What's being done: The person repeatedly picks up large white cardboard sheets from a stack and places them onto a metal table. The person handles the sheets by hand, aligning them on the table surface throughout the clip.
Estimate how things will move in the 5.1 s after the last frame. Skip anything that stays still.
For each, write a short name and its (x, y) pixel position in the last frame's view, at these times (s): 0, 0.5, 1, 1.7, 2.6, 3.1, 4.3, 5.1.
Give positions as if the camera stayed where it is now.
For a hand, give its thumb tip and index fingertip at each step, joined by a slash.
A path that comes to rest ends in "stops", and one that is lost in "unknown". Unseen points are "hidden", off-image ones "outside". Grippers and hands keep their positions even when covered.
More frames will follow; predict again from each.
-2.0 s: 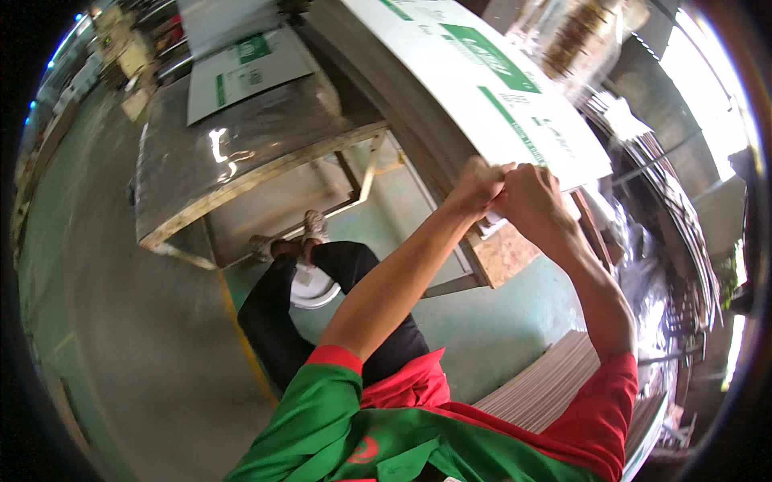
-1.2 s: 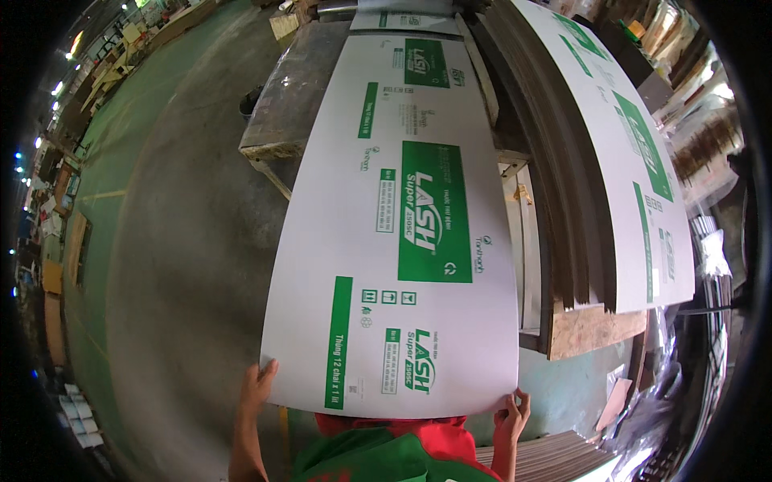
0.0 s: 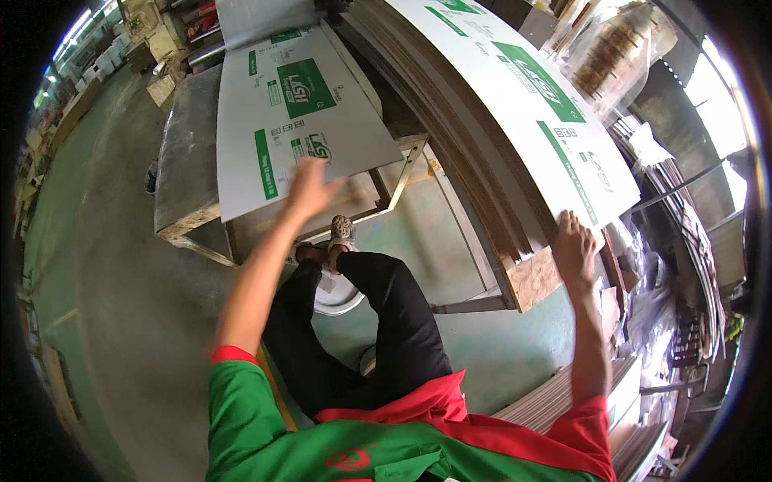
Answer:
white cardboard sheet with green print: (521, 82) (459, 112) (293, 184) (322, 265) (306, 140) (300, 104) (300, 104) hidden
white cardboard sheet with green print: hidden (542, 102) (542, 102) (542, 102) (542, 102) (536, 104) (330, 268) (317, 218)
left hand: (334, 184)/(321, 166) (313, 344)/(318, 311) (247, 469)/(243, 440) (301, 477)/(298, 473) (247, 301)/(251, 309) (291, 248)/(273, 246) (303, 449)/(299, 448) (282, 404)/(283, 409)
right hand: (567, 231)/(569, 213) (624, 340)/(650, 325) (504, 325)/(505, 311) (503, 361)/(501, 352) (555, 255)/(587, 229) (562, 271)/(584, 252) (508, 339)/(507, 329) (494, 315)/(493, 309)

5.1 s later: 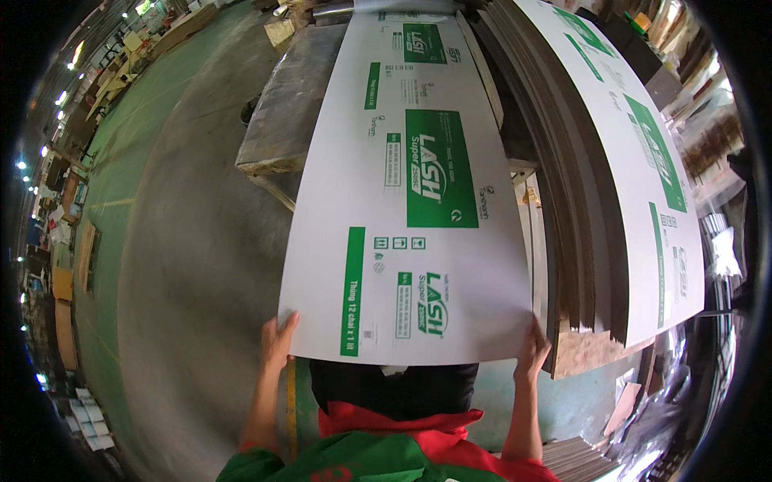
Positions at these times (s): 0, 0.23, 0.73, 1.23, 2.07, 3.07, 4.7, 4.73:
white cardboard sheet with green print: (408, 161) (420, 130) (422, 98) (460, 233) hidden hidden hidden hidden
white cardboard sheet with green print: (637, 147) (637, 147) (637, 147) (626, 208) (446, 355) (433, 289) (412, 296) (412, 296)
white cardboard sheet with green print: hidden hidden hidden (658, 335) (658, 335) (658, 335) (583, 334) (576, 337)
left hand: (296, 322)/(293, 327) (311, 273)/(309, 283) (322, 192)/(316, 206) (521, 378)/(529, 372) (280, 418)/(274, 406) (320, 388)/(325, 387) (423, 419)/(429, 408) (403, 427)/(409, 414)
right hand: (525, 334)/(527, 328) (525, 279)/(525, 273) (606, 332)/(637, 325) (508, 432)/(512, 420) (538, 421)/(577, 404) (530, 375)/(533, 364) (612, 444)/(621, 442) (608, 440)/(614, 436)

